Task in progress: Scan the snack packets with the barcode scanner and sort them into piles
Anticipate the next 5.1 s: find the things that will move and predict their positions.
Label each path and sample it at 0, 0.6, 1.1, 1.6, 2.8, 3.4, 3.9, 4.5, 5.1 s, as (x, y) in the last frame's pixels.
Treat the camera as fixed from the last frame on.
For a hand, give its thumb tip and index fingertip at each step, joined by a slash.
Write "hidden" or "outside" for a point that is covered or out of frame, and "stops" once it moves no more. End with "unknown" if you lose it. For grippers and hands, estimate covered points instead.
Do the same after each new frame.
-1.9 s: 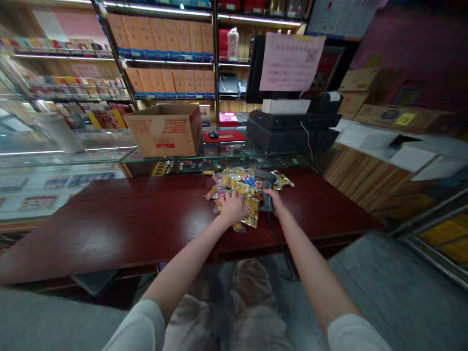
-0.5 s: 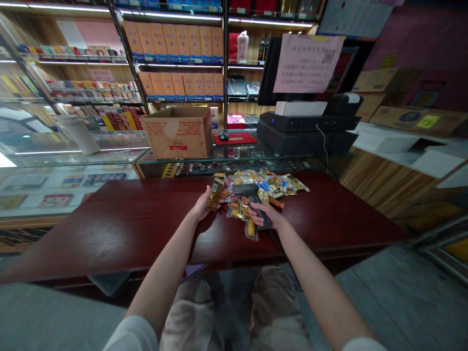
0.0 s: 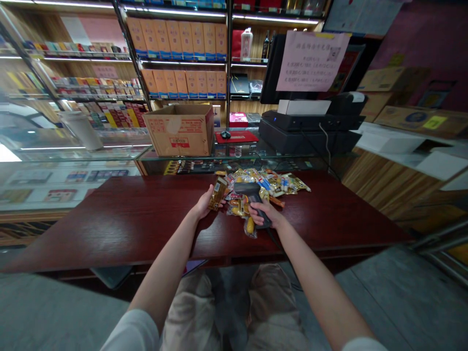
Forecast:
gray handheld barcode scanner: (253, 197) (265, 190) (268, 188) (264, 190) (258, 195) stops
flat gold snack packet: (217, 193) (196, 181) (166, 194) (159, 199) stops
orange snack in clear wrapper: hidden (224, 193) (224, 193) (225, 196) (221, 190) (227, 189) (226, 190) (197, 186) (178, 196)
left hand: (212, 184)/(225, 192) (201, 186)/(195, 181) (169, 196)/(164, 195) (232, 199)/(226, 194) (226, 189)/(220, 187) (229, 195)/(225, 186) (229, 197)/(228, 187) (196, 193)/(199, 185) (213, 181)/(217, 172)
right hand: (250, 205)/(249, 205) (262, 195)/(261, 197) (263, 191)/(263, 194) (263, 190)/(259, 195) (257, 197)/(258, 202) (257, 197)/(257, 202) (254, 201)/(257, 204) (257, 197)/(260, 202) (256, 195)/(259, 200)

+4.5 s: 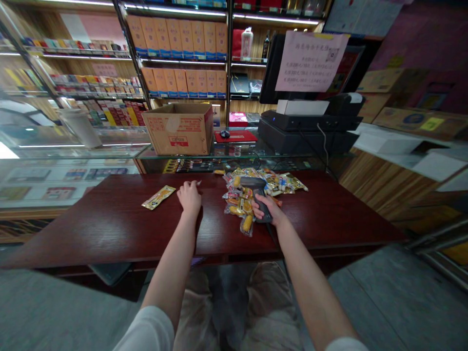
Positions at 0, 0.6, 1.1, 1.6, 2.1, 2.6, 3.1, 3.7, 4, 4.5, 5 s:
orange snack in clear wrapper: (196, 184) (177, 193) stops
yellow snack in clear wrapper: (219, 172) (219, 172) (221, 173) (225, 184) (223, 189) (221, 187) (164, 188) stops
small red snack packet: hidden hidden hidden hidden hidden hidden hidden (227, 195) (223, 193) (218, 183) (221, 185)
left hand: (195, 192)/(197, 184) (212, 180)/(215, 171) (219, 175)/(220, 177) (227, 192)/(227, 184) (227, 196)/(224, 187) (223, 192)/(226, 183) (180, 187)/(180, 186) (228, 202)/(230, 194) (224, 199)/(225, 192) (219, 190)/(217, 182) (221, 193)/(220, 184)
right hand: (254, 195)/(258, 200) (254, 194)/(256, 199) (255, 193)/(255, 199) (254, 196)/(250, 199) (251, 198)/(252, 202) (253, 197)/(251, 199) (261, 191)/(259, 196) (258, 191)/(258, 197) (258, 192)/(259, 199) (249, 201)/(247, 201) (249, 202)/(249, 203)

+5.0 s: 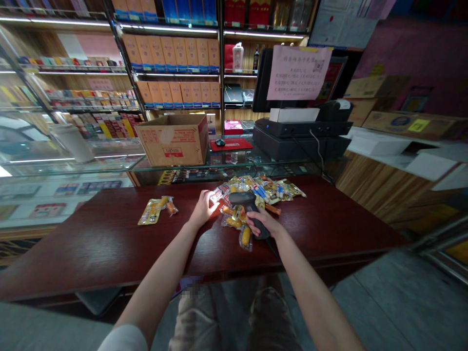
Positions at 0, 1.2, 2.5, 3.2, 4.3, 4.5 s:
gray handheld barcode scanner: (249, 207) (260, 197) (253, 203) (256, 200) stops
small red snack packet: (216, 196) (171, 198) stops
dark red snack packet: hidden (226, 197) (216, 194) (196, 197) (179, 200) (179, 200)
orange sausage snack packet: (227, 211) (227, 211) (227, 211) (227, 211) (215, 198) (210, 192)
left hand: (217, 203)/(216, 194) (229, 210)/(235, 201) (215, 200)/(216, 193) (192, 200)/(191, 192) (215, 204)/(215, 197) (209, 192)/(211, 191)
right hand: (246, 213)/(247, 214) (255, 201)/(256, 204) (250, 207)/(248, 209) (253, 204)/(256, 209) (254, 202)/(255, 206) (256, 201)/(256, 208)

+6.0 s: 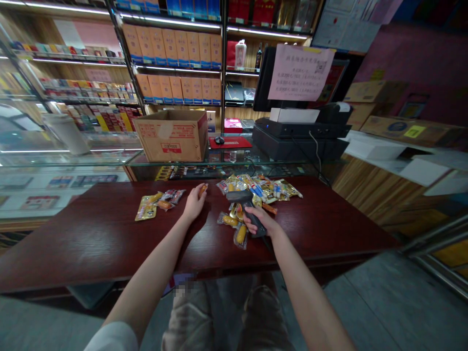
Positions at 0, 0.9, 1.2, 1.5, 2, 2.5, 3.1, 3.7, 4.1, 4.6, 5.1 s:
gray handheld barcode scanner: (246, 205) (241, 214) (244, 198) (240, 192) (240, 194) (238, 193) (246, 190) (253, 187) (249, 188) (246, 191) (242, 193)
orange sausage snack packet: (203, 189) (181, 201) stops
yellow snack in clear wrapper: (228, 219) (225, 216) (211, 198) (204, 189) (204, 192) (209, 192) (179, 193) (175, 196) stops
yellow snack in pink-edged wrapper: hidden hidden hidden hidden hidden hidden hidden (227, 188) (220, 194) (211, 193) (214, 187)
left hand: (205, 192)/(206, 185) (232, 219)/(229, 209) (213, 200)/(209, 198) (201, 187)/(206, 190) (205, 186)/(209, 191) (211, 193)/(212, 194) (185, 196)/(172, 186) (236, 191)/(229, 181) (215, 192)/(216, 185) (213, 195)/(214, 192) (210, 190)/(204, 191)
right hand: (244, 208)/(242, 210) (241, 217)/(238, 220) (239, 199)/(237, 200) (238, 194)/(236, 196) (236, 194)/(233, 199) (234, 197)/(232, 200) (244, 190)/(247, 200) (249, 187)/(250, 192) (247, 188)/(248, 194) (243, 193)/(244, 197) (238, 195)/(234, 197)

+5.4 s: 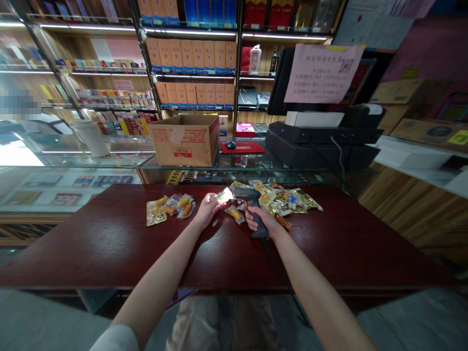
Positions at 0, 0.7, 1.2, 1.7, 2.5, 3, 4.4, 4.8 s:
gray handheld barcode scanner: (252, 204) (261, 199) (262, 199) (260, 198) (250, 206) stops
yellow snack in pink-edged wrapper: (224, 196) (187, 200) (181, 196) (181, 196) (181, 196) hidden hidden hidden
yellow snack in pink-edged wrapper: hidden (232, 194) (233, 193) (225, 195) (213, 198) (195, 188) (183, 190) (183, 190)
yellow snack in clear wrapper: (235, 214) (235, 214) (235, 214) (235, 214) (235, 214) (235, 214) (220, 199) (220, 198)
left hand: (222, 200)/(215, 197) (188, 199)/(188, 196) (229, 200)/(226, 195) unknown
right hand: (248, 207)/(245, 207) (257, 200)/(260, 208) (259, 197)/(257, 202) (258, 195)/(257, 203) (246, 211)/(244, 213) (249, 208)/(246, 210) (252, 206)/(252, 209) (250, 207)/(247, 210)

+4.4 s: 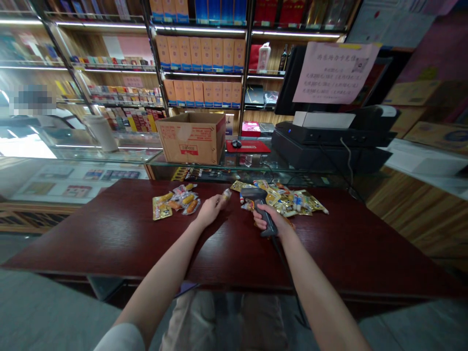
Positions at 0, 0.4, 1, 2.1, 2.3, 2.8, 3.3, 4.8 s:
gray handheld barcode scanner: (260, 203) (257, 204) hidden (270, 196) (266, 196) (261, 199) (259, 201) (267, 199)
yellow snack in clear wrapper: (224, 197) (225, 197) (204, 189) stops
flat gold snack packet: hidden hidden hidden (232, 204) (234, 200) (228, 192) (232, 194) (191, 193)
flat gold snack packet: hidden hidden hidden (238, 193) (238, 193) (238, 193) hidden (234, 184)
left hand: (227, 201)/(226, 202) (229, 203)/(229, 198) (204, 197)/(207, 187) (237, 216)/(231, 205) (230, 215)/(232, 199) (222, 193)/(227, 191) (228, 196)/(231, 195) (230, 195)/(231, 193)

